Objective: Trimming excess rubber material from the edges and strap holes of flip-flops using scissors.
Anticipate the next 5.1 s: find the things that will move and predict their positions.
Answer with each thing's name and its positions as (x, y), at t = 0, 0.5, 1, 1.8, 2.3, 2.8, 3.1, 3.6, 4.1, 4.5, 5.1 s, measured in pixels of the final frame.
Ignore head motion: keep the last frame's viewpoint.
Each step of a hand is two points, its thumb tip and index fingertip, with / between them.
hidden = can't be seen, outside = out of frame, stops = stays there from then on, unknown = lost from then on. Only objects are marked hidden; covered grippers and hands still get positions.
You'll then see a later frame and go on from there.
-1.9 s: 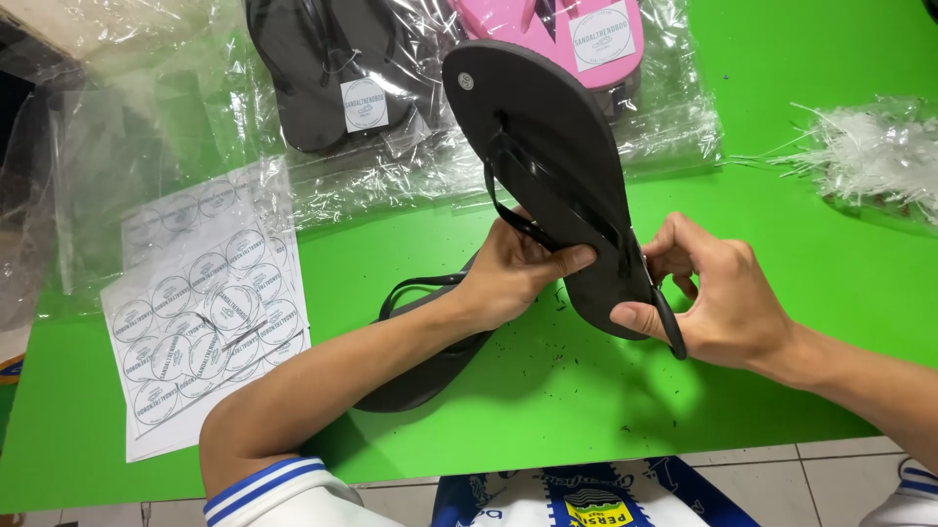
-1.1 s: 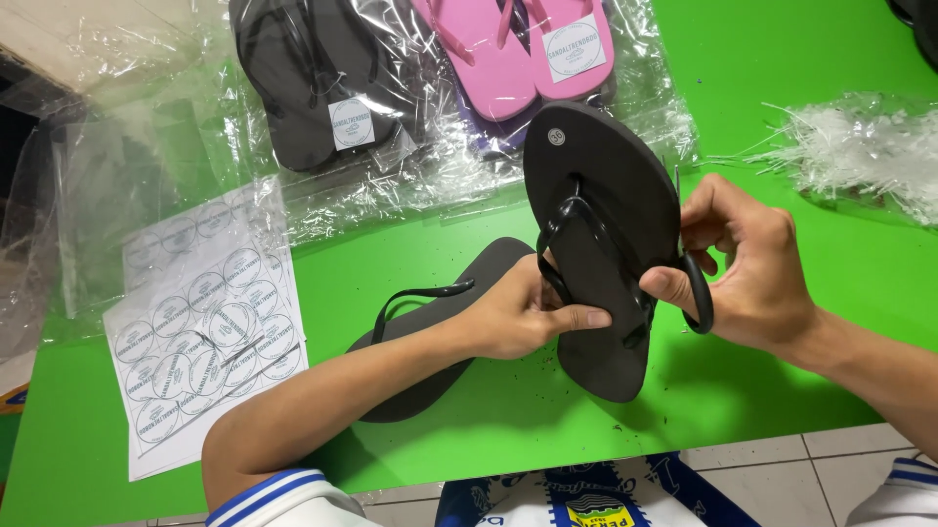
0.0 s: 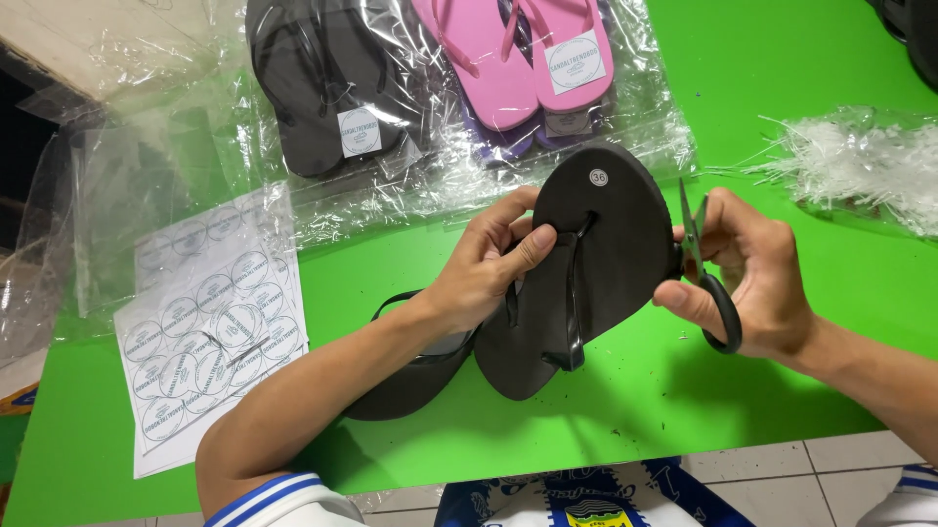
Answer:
black flip-flop with round size sticker: (575, 272) (574, 286) (576, 285) (677, 225) (612, 184) (538, 211) (585, 182) (526, 166) (546, 230) (578, 309) (578, 309)
plain black flip-flop: (437, 348) (437, 348) (437, 348) (437, 348) (437, 348) (437, 348) (437, 348) (437, 348) (437, 348) (437, 348) (475, 288)
black-handled scissors: (696, 263) (691, 253) (727, 208) (867, 129) (817, 146) (724, 200) (768, 125) (771, 158) (770, 132) (696, 177) (632, 226)
left hand: (553, 232)/(569, 217) (565, 240)/(579, 229) (563, 240)/(582, 221) (547, 339)/(568, 308) (485, 218)/(465, 170) (392, 146)/(407, 168) (503, 242)/(475, 160) (458, 225)/(456, 208) (550, 310)/(538, 258) (561, 301)/(542, 248) (467, 343)/(477, 254)
right hand: (659, 289)/(691, 257) (647, 283)/(694, 251) (697, 244)/(699, 209) (808, 140)/(846, 86) (739, 180)/(789, 106) (693, 230)/(669, 190) (705, 149)/(734, 110) (743, 215)/(723, 129) (746, 177)/(716, 112) (672, 219)/(663, 142) (600, 271)/(606, 198)

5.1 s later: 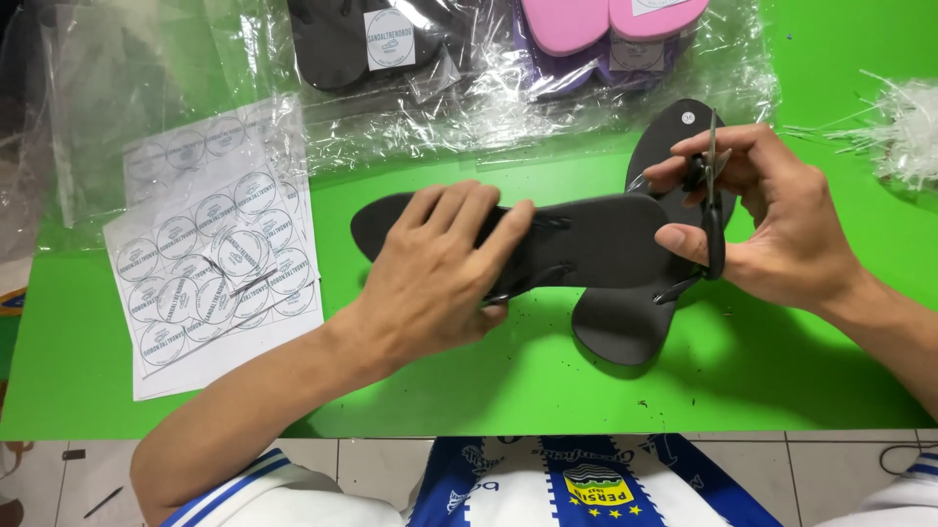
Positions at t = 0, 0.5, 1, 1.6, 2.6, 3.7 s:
plain black flip-flop: (520, 246) (566, 111) (565, 107) (543, 129) (516, 113) (534, 129)
black-handled scissors: (711, 190) (760, 177) (770, 179) (734, 197) (721, 199) (696, 205)
left hand: (494, 302)/(522, 205) (587, 225)/(634, 211) (565, 229)/(546, 233) (576, 206)/(563, 243) (546, 172)/(567, 176) (579, 211)/(586, 210)
right hand: (661, 240)/(684, 154) (688, 223)/(700, 166) (696, 216)/(717, 161) (665, 238)/(683, 181) (675, 232)/(722, 178) (664, 245)/(724, 175)

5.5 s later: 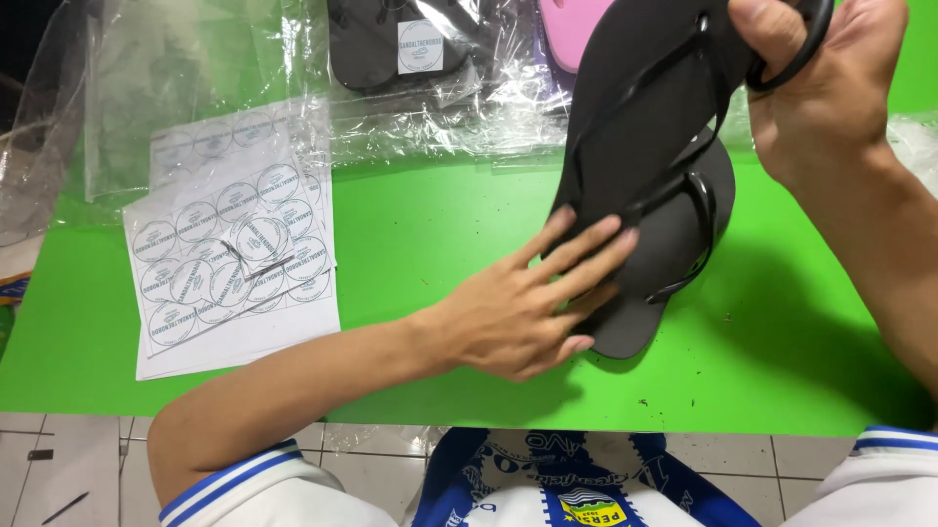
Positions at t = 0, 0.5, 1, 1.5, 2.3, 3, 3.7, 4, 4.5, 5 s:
plain black flip-flop: hidden (624, 158) (638, 139) (652, 119) (615, 141) (610, 200) (616, 170) (619, 178) hidden hidden
black-handled scissors: hidden (763, 24) (780, 22) (798, 20) (809, 7) (756, 39) (784, 16) (769, 37) hidden hidden
left hand: (594, 343)/(582, 287) (658, 212)/(681, 139) (606, 326)/(605, 303) (611, 285)/(638, 236) (600, 143)/(526, 180) (575, 139)/(595, 6) (544, 99)/outside (658, 275)/(685, 95) (604, 314)/(614, 226) (637, 296)/(650, 223)

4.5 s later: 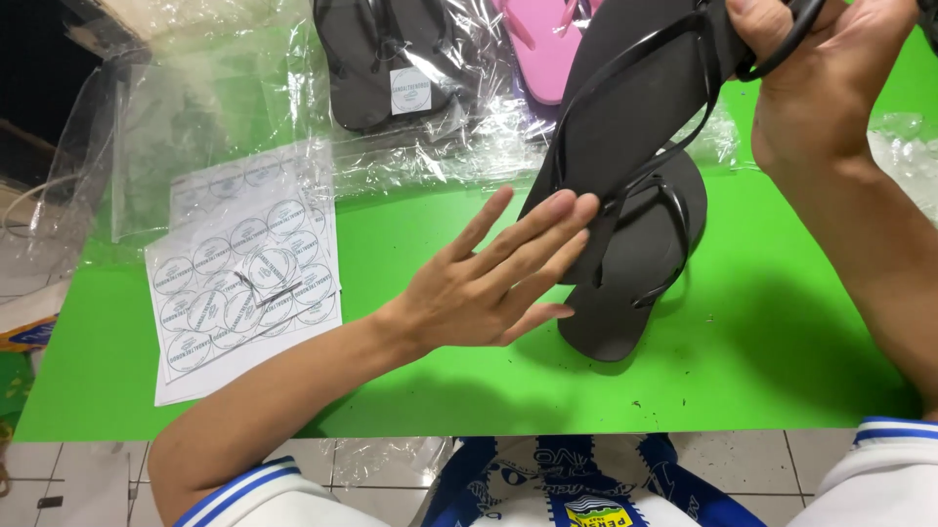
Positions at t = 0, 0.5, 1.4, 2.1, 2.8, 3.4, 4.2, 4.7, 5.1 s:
plain black flip-flop: hidden hidden (545, 220) (542, 257) (535, 284) (530, 305) stops
black-handled scissors: hidden hidden (690, 93) (626, 128) (647, 236) (644, 249) stops
left hand: (586, 316)/(587, 234) (614, 297)/(618, 229) (561, 197)/(572, 156) (567, 185)/(550, 123) (587, 217)/(588, 202) (581, 241)/(589, 217) (583, 243)/(591, 224) stops

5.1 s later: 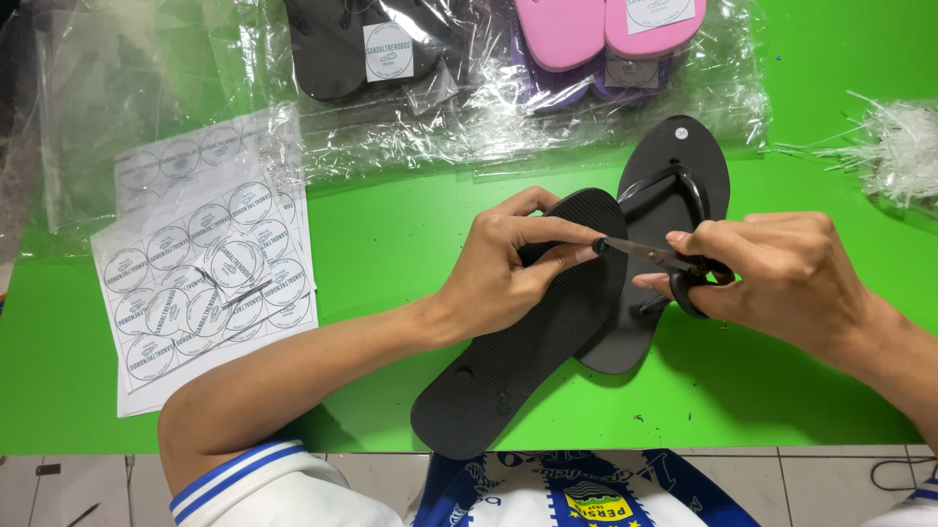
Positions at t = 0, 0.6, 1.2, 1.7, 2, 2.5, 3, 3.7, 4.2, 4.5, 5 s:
right hand: (653, 286)/(690, 248) (650, 291)/(693, 244) (648, 288)/(693, 259) (650, 313)/(702, 260) (649, 310)/(694, 259) (654, 305)/(690, 262) (653, 288)/(690, 252) (649, 297)/(689, 258) (653, 311)/(711, 267) (653, 298)/(719, 275) (651, 291)/(692, 248)

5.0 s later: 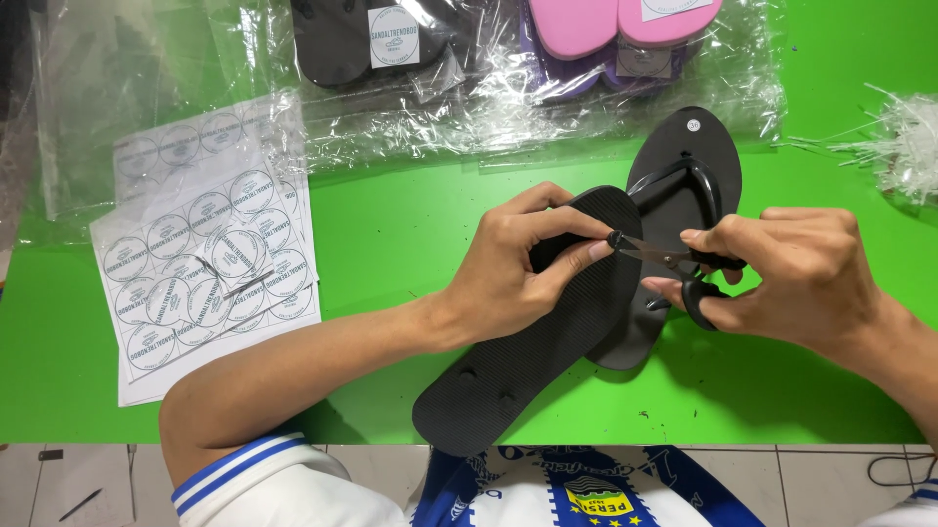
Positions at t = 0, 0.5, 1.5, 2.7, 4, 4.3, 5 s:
plain black flip-flop: (539, 322) (535, 322) (586, 348) (582, 362) (571, 240) (597, 311) (598, 292)
black-handled scissors: (679, 259) (675, 260) (673, 232) (679, 226) (705, 160) (734, 185) (727, 298)
left hand: (606, 246)/(610, 233) (602, 245)/(604, 232) (595, 232)/(604, 216) (581, 267)/(592, 220) (613, 280)/(632, 193) (644, 353)/(645, 244) (632, 347)/(620, 329)
right hand: (659, 286)/(703, 243) (652, 283)/(698, 242) (663, 238)/(708, 203) (657, 240)/(710, 195) (623, 229)/(649, 151) (633, 248)/(668, 162) (659, 324)/(698, 265)

